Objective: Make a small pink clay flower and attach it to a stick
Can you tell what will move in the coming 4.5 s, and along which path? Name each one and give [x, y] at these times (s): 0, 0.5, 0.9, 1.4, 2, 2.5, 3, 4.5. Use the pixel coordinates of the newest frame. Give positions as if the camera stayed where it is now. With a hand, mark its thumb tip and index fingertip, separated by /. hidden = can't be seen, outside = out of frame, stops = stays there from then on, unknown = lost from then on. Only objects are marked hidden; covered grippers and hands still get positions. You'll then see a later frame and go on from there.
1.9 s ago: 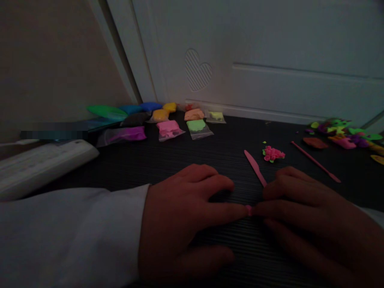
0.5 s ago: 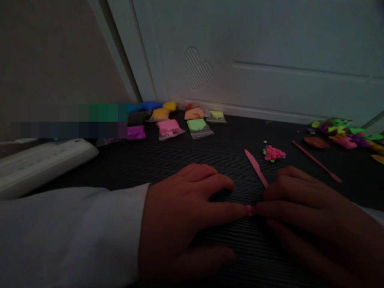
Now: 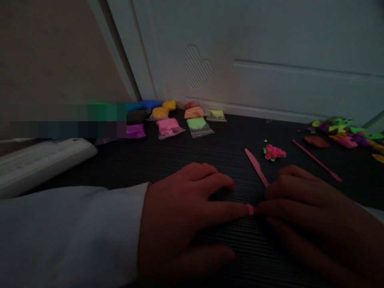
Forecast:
left hand: [233, 259]/[254, 211] [232, 260]/[253, 211] [232, 259]/[253, 212] [233, 261]/[254, 210] [231, 258]/[252, 213] [231, 258]/[248, 215] [231, 257]/[248, 214] [230, 251]/[238, 219]
right hand: [275, 221]/[258, 219] [274, 222]/[252, 214] [274, 223]/[255, 218] [275, 224]/[257, 223] [274, 225]/[252, 219] [274, 226]/[251, 216] [275, 226]/[250, 216] [272, 229]/[245, 214]

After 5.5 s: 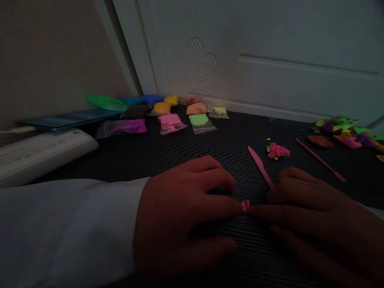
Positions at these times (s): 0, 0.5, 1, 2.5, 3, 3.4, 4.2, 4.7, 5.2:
left hand: [233, 248]/[240, 217] [232, 247]/[242, 215] [231, 239]/[231, 221] [235, 240]/[236, 224] [234, 243]/[242, 223] [233, 244]/[234, 225] stops
right hand: [276, 227]/[248, 213] [274, 228]/[243, 213] [274, 230]/[241, 213] [277, 225]/[251, 217] [277, 223]/[253, 213] [274, 224]/[249, 212] [273, 228]/[246, 213] [273, 229]/[243, 213] [271, 229]/[240, 212]

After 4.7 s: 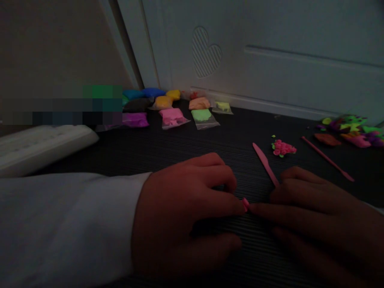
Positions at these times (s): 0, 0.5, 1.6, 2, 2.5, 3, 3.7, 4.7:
small pink clay flower piece: [246, 205] [245, 204] [242, 206] [243, 204] [240, 206] [238, 206] [235, 205] [230, 202]
left hand: [237, 243]/[236, 224] [237, 242]/[237, 224] [236, 238]/[230, 228] [235, 238]/[232, 227] [236, 231]/[222, 230] [235, 236]/[223, 232] [216, 194]/[223, 203] [224, 188]/[236, 182]
right hand: [279, 228]/[249, 211] [277, 228]/[245, 210] [275, 236]/[243, 214] [278, 230]/[250, 212] [277, 234]/[247, 214] [269, 237]/[241, 217] [269, 240]/[237, 215] [262, 238]/[222, 217]

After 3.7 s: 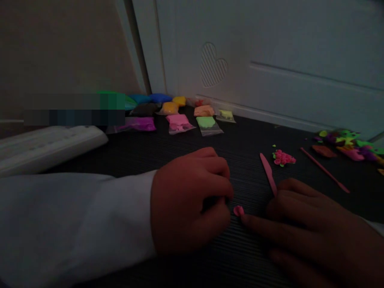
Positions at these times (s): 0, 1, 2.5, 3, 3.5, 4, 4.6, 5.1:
small pink clay flower piece: [239, 211] [234, 208] [249, 204] [251, 203] [255, 200] [260, 195] [257, 192] [254, 192]
left hand: [223, 200]/[228, 208] [230, 193]/[242, 189] [241, 203]/[237, 188] [253, 215]/[250, 204] [250, 203]/[255, 201] [254, 200]/[259, 200] [253, 187]/[257, 203] [251, 188]/[254, 197]
right hand: [271, 247]/[242, 220] [266, 245]/[227, 222] [266, 217]/[254, 209] [268, 215]/[255, 207] [274, 222]/[265, 195] [285, 219]/[275, 188] [294, 185]/[283, 173] [292, 175]/[272, 168]

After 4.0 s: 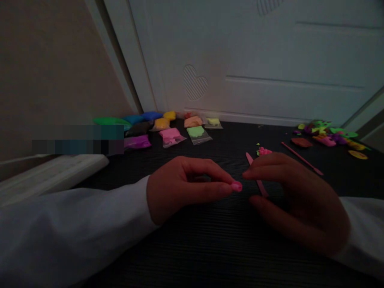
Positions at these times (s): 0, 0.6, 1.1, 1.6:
left hand: [232, 191]/[237, 191] [230, 181]/[235, 193] stops
right hand: [259, 202]/[245, 179] [264, 175]/[254, 167] [270, 168]/[254, 164] [296, 154]/[302, 157]

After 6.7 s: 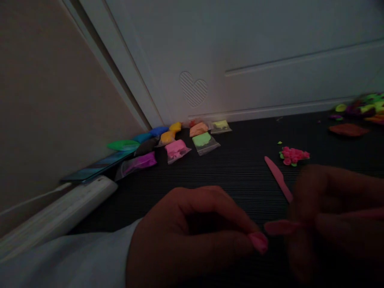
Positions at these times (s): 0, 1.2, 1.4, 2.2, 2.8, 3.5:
small pink clay flower piece: [259, 242] [258, 245] [257, 246] [257, 248] [250, 233] [254, 244]
left hand: [259, 249]/[264, 252] [252, 249]/[275, 248] [253, 249]/[272, 249] [252, 247]/[266, 246] [247, 234]/[257, 238] [253, 241]/[263, 246]

